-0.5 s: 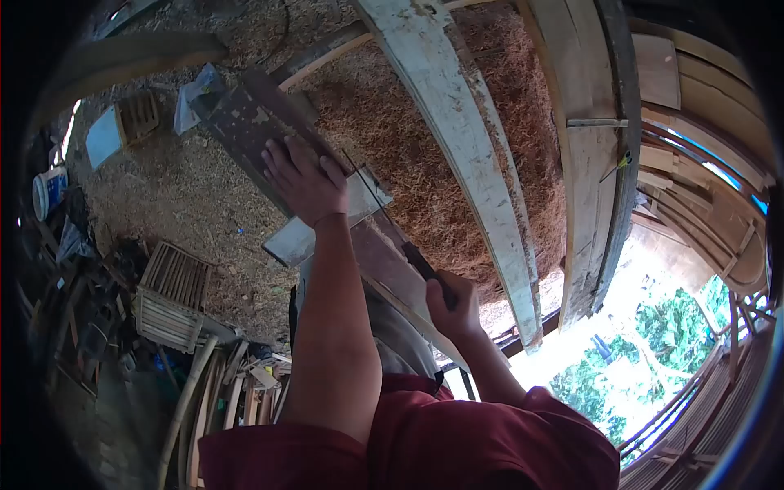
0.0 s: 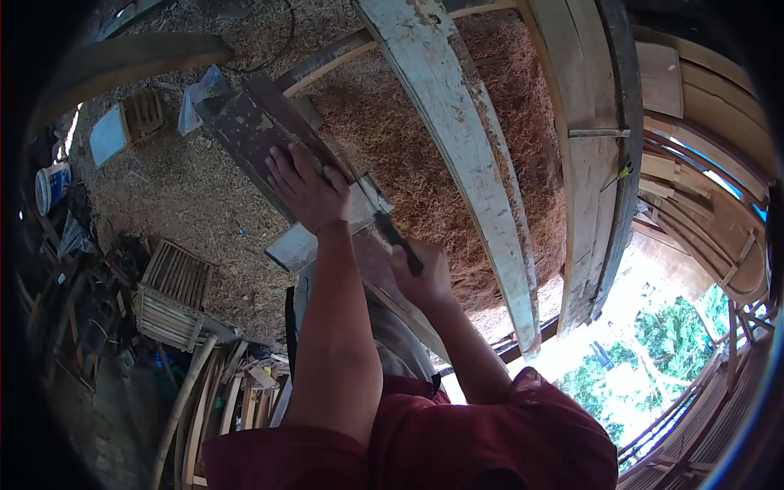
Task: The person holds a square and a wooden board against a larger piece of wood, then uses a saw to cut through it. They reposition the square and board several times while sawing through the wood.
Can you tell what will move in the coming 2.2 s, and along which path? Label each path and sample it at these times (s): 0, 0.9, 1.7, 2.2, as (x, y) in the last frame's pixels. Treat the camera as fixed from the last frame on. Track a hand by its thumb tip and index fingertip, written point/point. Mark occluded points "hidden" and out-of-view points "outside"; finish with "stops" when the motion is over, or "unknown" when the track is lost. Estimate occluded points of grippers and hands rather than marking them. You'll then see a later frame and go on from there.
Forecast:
hand saw with black handle: (374, 209) (403, 251) (385, 223) (400, 243)
right hand: (399, 248)/(408, 261) (424, 293)/(432, 304) (410, 261)/(413, 268) (421, 286)/(428, 298)

